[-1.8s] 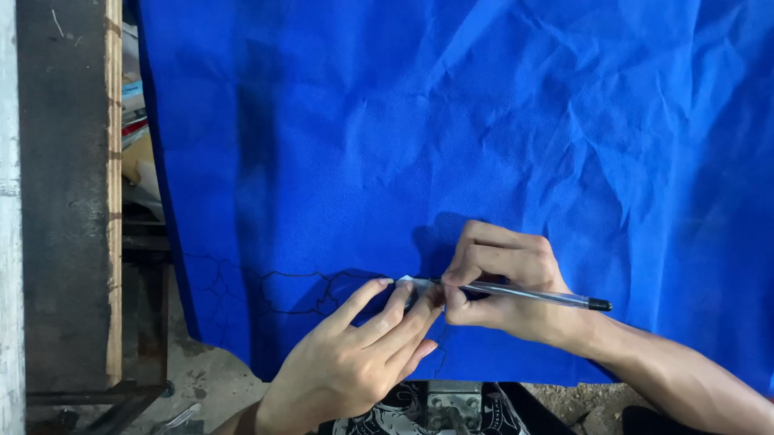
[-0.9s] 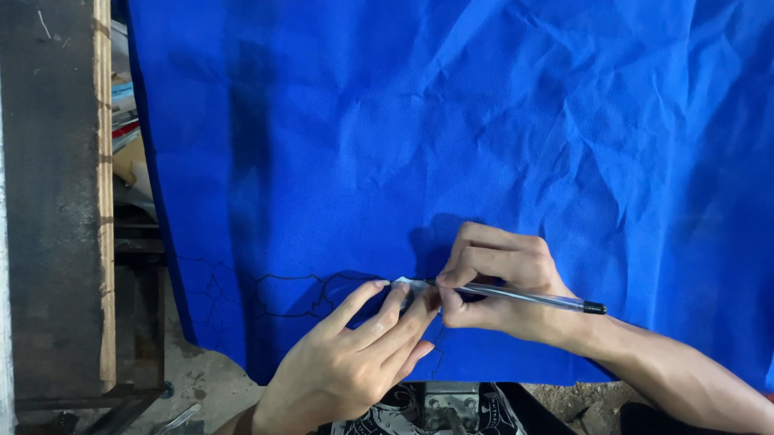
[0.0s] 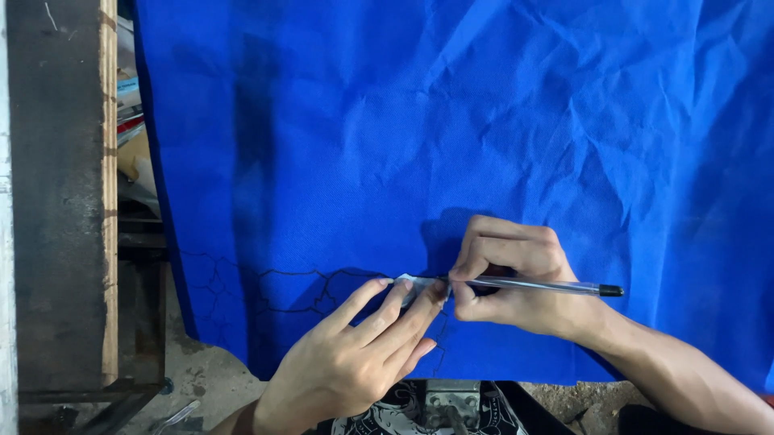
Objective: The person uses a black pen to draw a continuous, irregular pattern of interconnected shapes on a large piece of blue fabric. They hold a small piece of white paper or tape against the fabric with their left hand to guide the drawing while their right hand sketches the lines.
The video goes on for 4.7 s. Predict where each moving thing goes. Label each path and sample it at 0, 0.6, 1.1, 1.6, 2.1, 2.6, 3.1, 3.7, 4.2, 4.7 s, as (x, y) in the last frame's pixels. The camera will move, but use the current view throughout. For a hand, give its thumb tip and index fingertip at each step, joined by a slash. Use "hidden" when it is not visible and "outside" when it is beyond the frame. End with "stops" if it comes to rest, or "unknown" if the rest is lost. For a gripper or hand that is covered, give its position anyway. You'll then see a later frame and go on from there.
clear ballpoint pen with black ends: (531, 284) (537, 281) (537, 283) (540, 285) (535, 284) (546, 273) (544, 279) (539, 277) (543, 258) (494, 261)
left hand: (437, 341)/(442, 295) (436, 341)/(444, 294) (437, 341)/(442, 295) (435, 341)/(443, 293) (437, 343)/(442, 294) (436, 341)/(443, 295) (435, 341)/(443, 293) (437, 342)/(442, 293) (448, 375)/(439, 295) (447, 383)/(434, 299)
right hand: (445, 275)/(470, 284) (453, 273)/(479, 284) (451, 276)/(474, 286) (454, 273)/(475, 286) (452, 276)/(473, 286) (464, 268)/(494, 279) (458, 277)/(483, 285) (456, 276)/(479, 284) (463, 263)/(482, 270) (418, 277)/(435, 277)

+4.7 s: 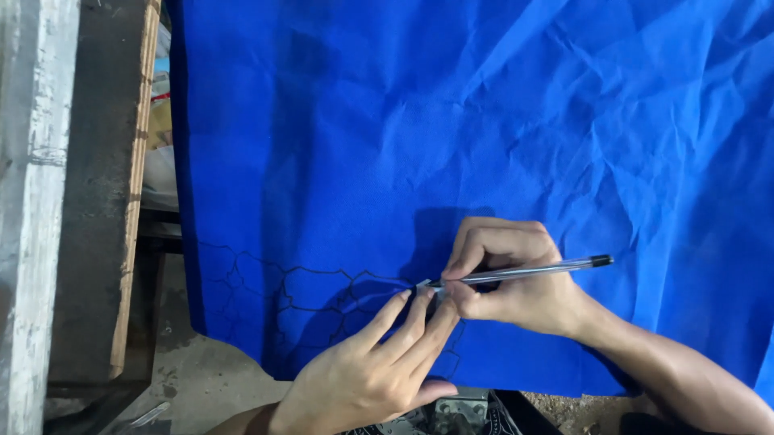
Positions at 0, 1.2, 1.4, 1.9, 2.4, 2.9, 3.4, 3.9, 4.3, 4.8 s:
clear ballpoint pen with black ends: (521, 272) (510, 286) (515, 289) (517, 288) (514, 289) (521, 285) stops

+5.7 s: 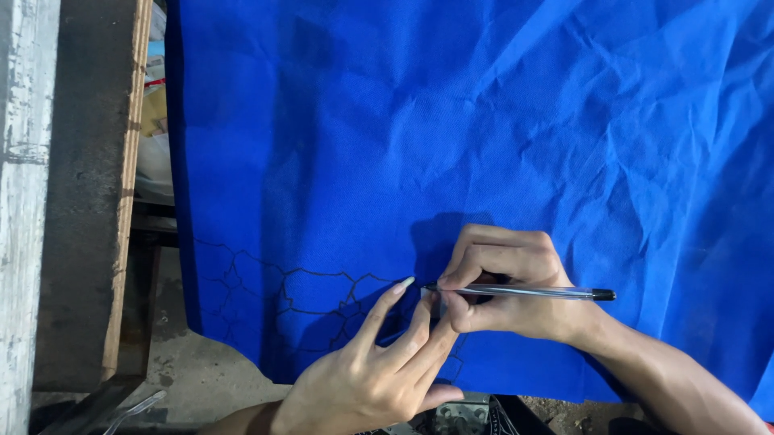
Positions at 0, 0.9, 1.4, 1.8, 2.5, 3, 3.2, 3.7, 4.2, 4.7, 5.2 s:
clear ballpoint pen with black ends: (521, 290) (519, 295) (543, 273) (553, 309) (535, 312) (536, 314) (541, 315) (539, 356) (519, 362) (510, 360) (508, 361)
small white paper template: (440, 303) (439, 306) (443, 302) (442, 303) (453, 313) (448, 312) (450, 309) (447, 307) (448, 301) stops
left hand: (470, 387)/(456, 312) (471, 390)/(453, 312) (468, 393)/(468, 312) (441, 370)/(461, 312) (412, 327)/(451, 312) (415, 302)/(440, 309) (412, 300)/(442, 308) (412, 298)/(445, 308) (408, 292)/(440, 301) (411, 296)/(435, 301) (413, 297)/(433, 305)
right hand: (435, 293)/(452, 293) (435, 301)/(447, 300) (459, 272)/(483, 279) (492, 289)/(477, 270) (475, 309)/(483, 304) (474, 307)/(483, 305) (490, 296)/(481, 255) (456, 339)/(468, 344) (446, 323)/(458, 344) (440, 325)/(452, 335) (437, 323)/(451, 335)

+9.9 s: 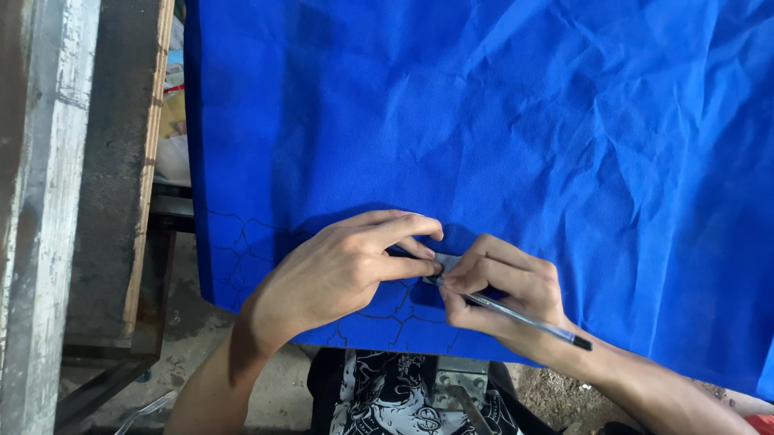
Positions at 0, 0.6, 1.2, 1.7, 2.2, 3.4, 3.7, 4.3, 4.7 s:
clear ballpoint pen with black ends: (512, 313) (592, 270) (539, 265) (535, 277) (550, 279) (560, 263) (570, 246) (577, 282) (571, 288)
small white paper template: (444, 266) (454, 259) (457, 253) (458, 257) (463, 251) (428, 315) (412, 316) (392, 296) (386, 294)
left hand: (404, 258)/(435, 271) (397, 249)/(440, 253) (403, 252)/(441, 245) (406, 261)/(449, 257) (405, 265)/(461, 255) (427, 310)/(441, 305) (410, 296)/(429, 312) (397, 279)/(398, 296) (402, 278)/(403, 294)
right hand: (439, 288)/(463, 299) (567, 226)/(551, 217) (476, 252)/(478, 243) (485, 264)/(479, 253) (493, 264)/(490, 257) (513, 225)/(475, 256) (483, 246)/(491, 248) (499, 267)/(516, 276) (496, 268)/(513, 280)

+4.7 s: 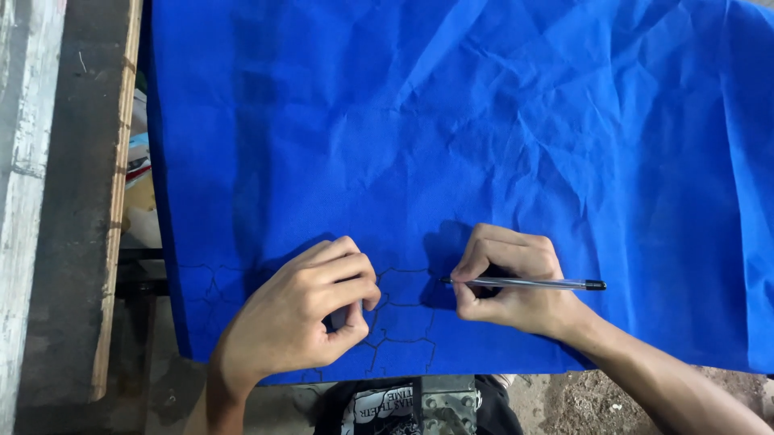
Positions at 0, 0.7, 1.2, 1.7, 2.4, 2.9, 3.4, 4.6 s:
clear ballpoint pen with black ends: (524, 283) (523, 283) (524, 287) (523, 287) (524, 288) (522, 282) (522, 277) (462, 266)
left hand: (361, 299)/(364, 314) (361, 296)/(364, 313) (361, 293)/(366, 311) (359, 293)/(367, 310) (358, 295)/(366, 312) (356, 295)/(366, 312) (356, 293)/(366, 310) (349, 290)/(347, 306)
right hand: (453, 276)/(469, 284) (451, 274)/(475, 283) (451, 277)/(473, 285) (451, 278)/(473, 288) (452, 274)/(473, 287) (451, 274)/(473, 282) (451, 274)/(476, 282) (392, 285)/(407, 283)

